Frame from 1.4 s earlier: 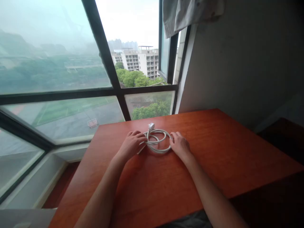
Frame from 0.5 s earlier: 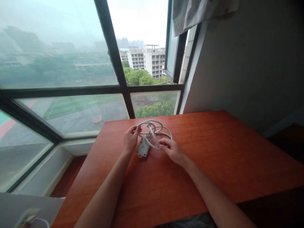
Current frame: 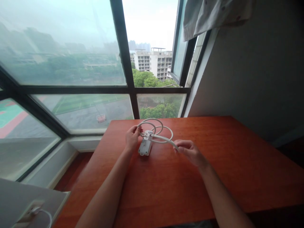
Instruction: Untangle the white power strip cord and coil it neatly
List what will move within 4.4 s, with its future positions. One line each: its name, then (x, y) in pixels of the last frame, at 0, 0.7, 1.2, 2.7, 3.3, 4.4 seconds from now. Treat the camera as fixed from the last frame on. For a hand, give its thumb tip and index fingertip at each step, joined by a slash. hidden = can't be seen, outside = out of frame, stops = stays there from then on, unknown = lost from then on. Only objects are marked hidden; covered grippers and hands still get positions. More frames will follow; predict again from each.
white power strip with cord: (153, 137) (160, 137) (159, 137) (161, 140) (161, 143) (159, 147)
left hand: (141, 127)/(142, 128) (142, 128)/(144, 129) (142, 128)/(143, 129) (154, 137)/(155, 137) (156, 134)/(153, 141) (156, 137)/(151, 143)
right hand: (179, 148)/(175, 150) (201, 130)/(199, 127) (200, 132)/(200, 130) (161, 153)/(159, 155) (179, 136)/(176, 136) (155, 144)/(155, 145)

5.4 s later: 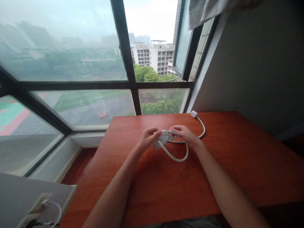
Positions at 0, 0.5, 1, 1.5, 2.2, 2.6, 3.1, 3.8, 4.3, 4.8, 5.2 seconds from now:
white power strip with cord: (170, 141) (171, 133) (172, 131) (173, 130) (177, 136) (173, 131) (176, 144) (177, 140) (176, 145) (175, 145) (173, 144)
left hand: (162, 132)/(159, 138) (156, 127)/(155, 133) (147, 122)/(150, 129) (145, 122)/(148, 126) (145, 123)/(149, 125) (147, 124)/(150, 128) (148, 125)/(150, 130) (150, 125)/(152, 131) (156, 127)/(154, 127) (154, 127)/(153, 132) (151, 124)/(152, 128)
right hand: (171, 130)/(169, 132) (182, 123)/(181, 122) (188, 121)/(185, 122) (201, 125)/(201, 126) (203, 133)/(205, 136) (195, 127)/(197, 129) (197, 146)/(199, 147) (158, 145)/(156, 142) (171, 116)/(169, 117) (171, 120)/(170, 120) (197, 126)/(197, 128)

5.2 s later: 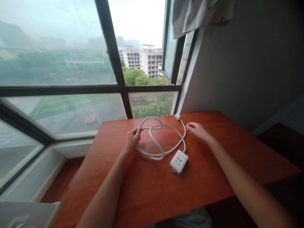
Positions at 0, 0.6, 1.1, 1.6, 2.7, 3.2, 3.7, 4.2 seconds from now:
white power strip with cord: (164, 146) (167, 141) (163, 136) (163, 136) (162, 145) (162, 145) (162, 146) (162, 142)
left hand: (142, 128)/(143, 132) (143, 129)/(145, 133) (148, 131)/(147, 137) (150, 131)/(146, 139) (150, 132)/(149, 139) stops
right hand: (186, 127)/(186, 129) (192, 131)/(193, 134) (180, 119)/(181, 121) (170, 119)/(171, 122) (160, 138)/(159, 139) (174, 124)/(170, 120) (169, 147)/(155, 144) (161, 145)/(156, 136)

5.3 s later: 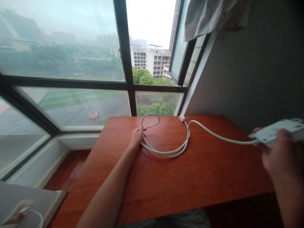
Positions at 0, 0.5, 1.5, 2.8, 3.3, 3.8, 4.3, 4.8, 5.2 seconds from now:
white power strip with cord: (186, 141) (183, 139) (184, 141) (185, 137) (179, 133) (187, 131) (184, 140) (183, 134) (178, 133)
left hand: (143, 126)/(146, 131) (144, 126)/(146, 130) (144, 126)/(146, 130) (151, 125)/(154, 126) (161, 134)/(161, 134) (154, 130)/(154, 130) (149, 127)/(149, 126) (155, 130)/(155, 128) (156, 129)/(156, 126)

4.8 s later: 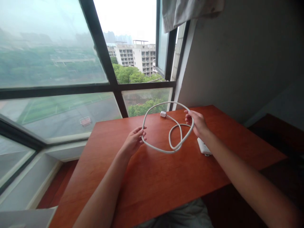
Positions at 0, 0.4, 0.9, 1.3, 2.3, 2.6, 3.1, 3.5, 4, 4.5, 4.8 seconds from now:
white power strip with cord: (174, 130) (169, 130) (175, 138) (179, 136) (166, 144) (163, 144) (159, 143) (158, 142) (155, 142) stops
left hand: (145, 131)/(145, 128) (145, 129)/(146, 127) (148, 132)/(148, 130) (150, 136)/(150, 133) unknown
right hand: (188, 113)/(184, 113) (178, 127)/(178, 130) (191, 118)/(187, 116) (210, 121)/(207, 115) (153, 179)/(153, 183) (135, 184)/(134, 183) (201, 143)/(202, 135) (199, 133)/(198, 129) (183, 133)/(182, 129) (177, 146)/(174, 141) (178, 147)/(173, 141)

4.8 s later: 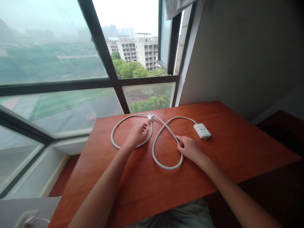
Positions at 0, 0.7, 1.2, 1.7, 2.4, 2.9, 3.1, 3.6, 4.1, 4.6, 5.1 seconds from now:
left hand: (149, 130)/(149, 128) (148, 140)/(145, 145) (142, 126)/(141, 132) (142, 133)/(142, 133) (134, 135)/(132, 136) (132, 137)/(131, 136) (135, 135)/(134, 133) (136, 126)/(138, 129) (136, 123)/(138, 125) (141, 119)/(141, 124) (139, 121)/(140, 125)
right hand: (179, 144)/(175, 138) (195, 127)/(196, 122) (177, 135)/(176, 128) (174, 136)/(170, 130) (173, 130)/(171, 128) (156, 131)/(155, 132) (154, 128)/(152, 127) (156, 122)/(151, 121) (157, 118)/(152, 117) (152, 119)/(148, 119) (145, 155)/(145, 153)

